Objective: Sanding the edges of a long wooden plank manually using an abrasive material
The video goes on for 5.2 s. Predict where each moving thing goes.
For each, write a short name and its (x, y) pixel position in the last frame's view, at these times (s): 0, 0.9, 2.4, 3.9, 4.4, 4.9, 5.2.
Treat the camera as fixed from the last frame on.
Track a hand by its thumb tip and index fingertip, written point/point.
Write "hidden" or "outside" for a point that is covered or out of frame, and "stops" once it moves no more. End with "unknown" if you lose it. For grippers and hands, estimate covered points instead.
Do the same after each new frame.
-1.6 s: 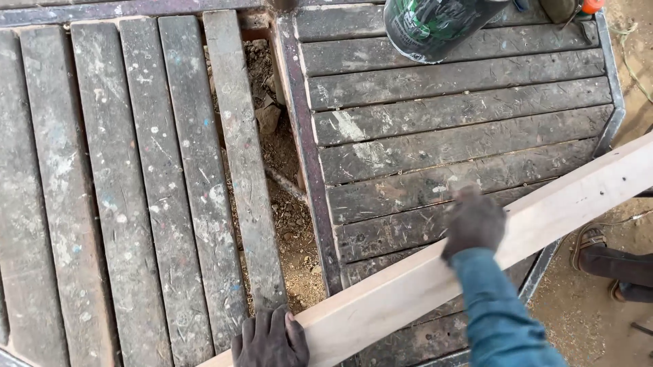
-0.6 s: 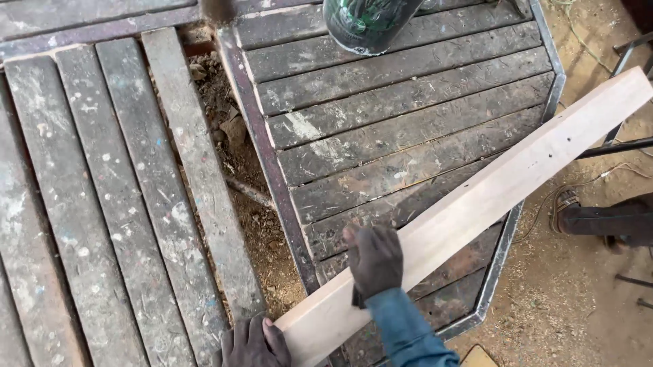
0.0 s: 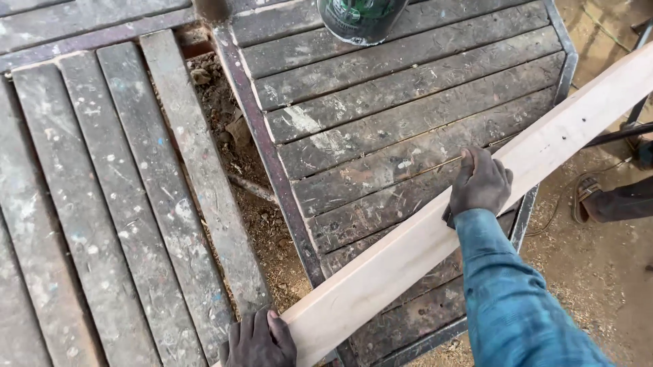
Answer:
long pale wooden plank: (434, 232) (488, 190) (522, 169) (529, 152) (521, 162) (533, 154) (525, 158)
dark piece of sandpaper: (450, 215) (499, 195) (474, 167) (491, 180) (488, 192) (503, 197) (440, 245)
left hand: (271, 314)/(271, 313) (390, 240)/(373, 252) (387, 237)/(384, 241) (383, 238)/(378, 246) (390, 231)/(382, 242) stops
right hand: (466, 153)/(466, 150) (517, 133)/(503, 141) (488, 109)/(489, 111) (501, 127)/(485, 129) (498, 146)/(508, 137) (517, 144)/(521, 142) (451, 188)/(461, 174)

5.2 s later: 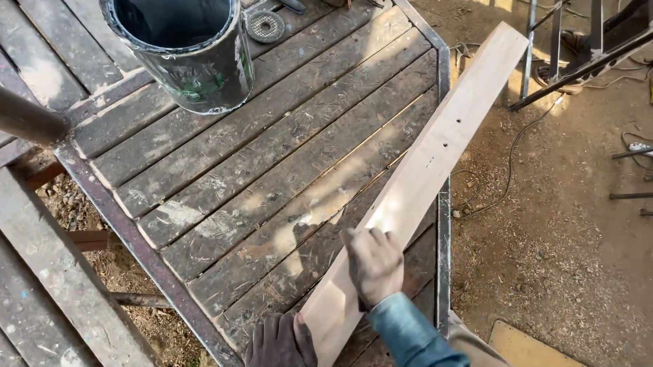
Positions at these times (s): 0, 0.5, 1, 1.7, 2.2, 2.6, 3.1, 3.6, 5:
long pale wooden plank: (413, 190) (415, 192) (417, 191) (420, 188) (419, 188) (423, 189) (424, 189) (426, 188) (402, 202)
dark piece of sandpaper: (363, 303) (346, 314) (368, 253) (369, 256) (371, 256) (373, 257) (374, 257) (374, 257) (398, 213)
left hand: (298, 318)/(297, 323) (299, 318)/(295, 326) (304, 317)/(298, 320) (335, 286)/(324, 281) (333, 276)/(321, 271) (333, 272)/(324, 278) stops
right hand: (360, 235)/(366, 216) (333, 242)/(334, 245) (365, 187)/(363, 182) (365, 188)/(366, 183) (367, 189)/(366, 186) (368, 189)/(366, 187) (368, 188)/(367, 187) (369, 187)/(366, 185) (384, 155)/(384, 153)

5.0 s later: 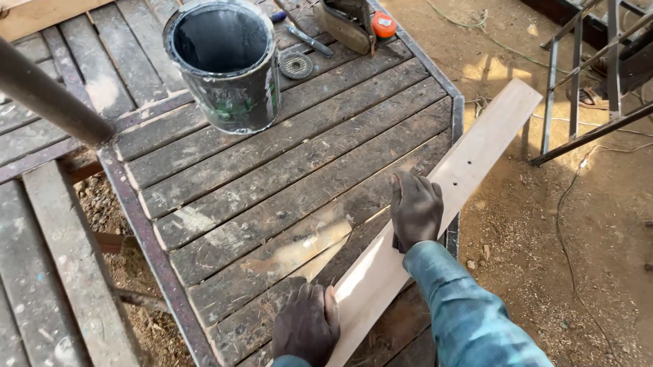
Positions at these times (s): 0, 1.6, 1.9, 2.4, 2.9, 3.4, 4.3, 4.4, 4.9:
long pale wooden plank: (403, 232) (417, 224) (424, 214) (426, 209) (454, 172) (454, 172) (458, 168) (463, 166) (457, 166)
dark piece of sandpaper: (398, 242) (356, 300) (387, 259) (409, 244) (425, 227) (406, 234) (435, 202) (428, 217) (424, 227)
left hand: (330, 296)/(322, 306) (322, 295)/(325, 291) (328, 299)/(325, 304) (330, 297)/(321, 305) (382, 228)/(376, 233) (383, 226)/(377, 231) (387, 219)/(378, 230) stops
right hand: (387, 184)/(388, 182) (378, 238)/(361, 230) (369, 196)/(366, 212) (394, 182)/(385, 194) (405, 174)/(402, 171) (384, 179)/(389, 185) (424, 143)/(422, 141) (409, 161)/(411, 164) (412, 175)/(407, 165)

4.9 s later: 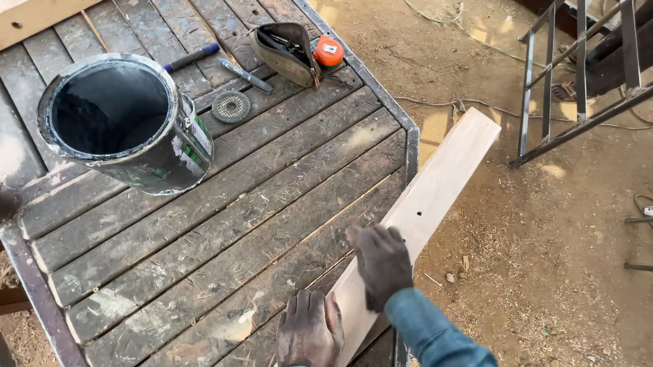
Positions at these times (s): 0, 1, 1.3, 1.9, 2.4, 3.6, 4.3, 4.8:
long pale wooden plank: (408, 226) (400, 231) (405, 227) (406, 229) (407, 225) (406, 234) (414, 223) (415, 212)
dark piece of sandpaper: (371, 301) (396, 275) (385, 280) (404, 251) (388, 272) (408, 204) (411, 200) (417, 181)
left hand: (332, 297)/(322, 310) (332, 295)/(322, 308) (330, 294)/(323, 310) (331, 295)/(322, 311) (333, 294)/(324, 308) (333, 296)/(327, 309) (355, 226)/(352, 238) (349, 234)/(345, 244)
right hand: (359, 237)/(354, 226) (380, 216)/(374, 206) (377, 214)/(369, 204) (382, 193)/(379, 184) (368, 213)/(360, 210) (392, 147)/(392, 152) (390, 142)/(391, 144) (387, 130)/(385, 134)

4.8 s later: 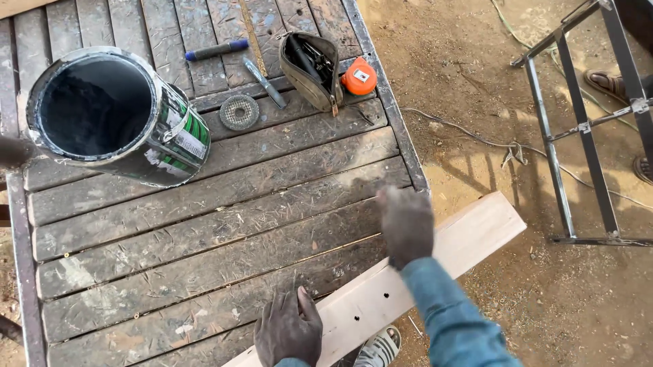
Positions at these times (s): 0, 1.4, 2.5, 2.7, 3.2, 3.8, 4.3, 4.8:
long pale wooden plank: (383, 291) (383, 291) (405, 282) (403, 277) (415, 271) (412, 273) (408, 278) (404, 278)
dark piece of sandpaper: (394, 261) (382, 281) (411, 255) (464, 208) (460, 211) (479, 209) (480, 203) (487, 214)
right hand: (381, 194)/(381, 195) (382, 215)/(374, 210) (414, 197)/(404, 188) (467, 169)/(459, 160) (468, 163)/(457, 159) (478, 157)/(467, 150) (490, 147)/(483, 144) (503, 160)/(500, 157)

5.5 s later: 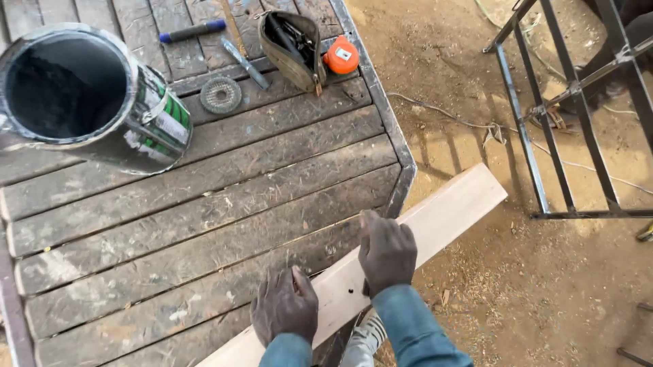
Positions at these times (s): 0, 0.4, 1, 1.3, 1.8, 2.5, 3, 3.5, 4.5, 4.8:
long pale wooden plank: (357, 277) (362, 279) (361, 275) (372, 272) (384, 257) (402, 246) (397, 251) (393, 251) (401, 245) (403, 242)
dark piece of sandpaper: (367, 287) (392, 274) (358, 315) (398, 280) (379, 307) (418, 280) (443, 262) (473, 226) stops
left hand: (293, 273)/(294, 275) (296, 275)/(295, 278) (296, 276)/(297, 281) (298, 276)/(299, 281) (332, 282)/(321, 284) (333, 286)/(321, 283) (331, 285)/(322, 283) (329, 285)/(319, 285) (328, 281)/(323, 279) (327, 280)/(324, 281)
right hand: (378, 217)/(372, 209) (410, 206)/(412, 202) (376, 249)/(375, 243) (431, 228)/(426, 219) (414, 254)/(407, 250) (392, 272)/(386, 263) (479, 204)/(474, 199) (499, 175)/(494, 168) (535, 195)/(531, 191) (533, 201)/(536, 197)

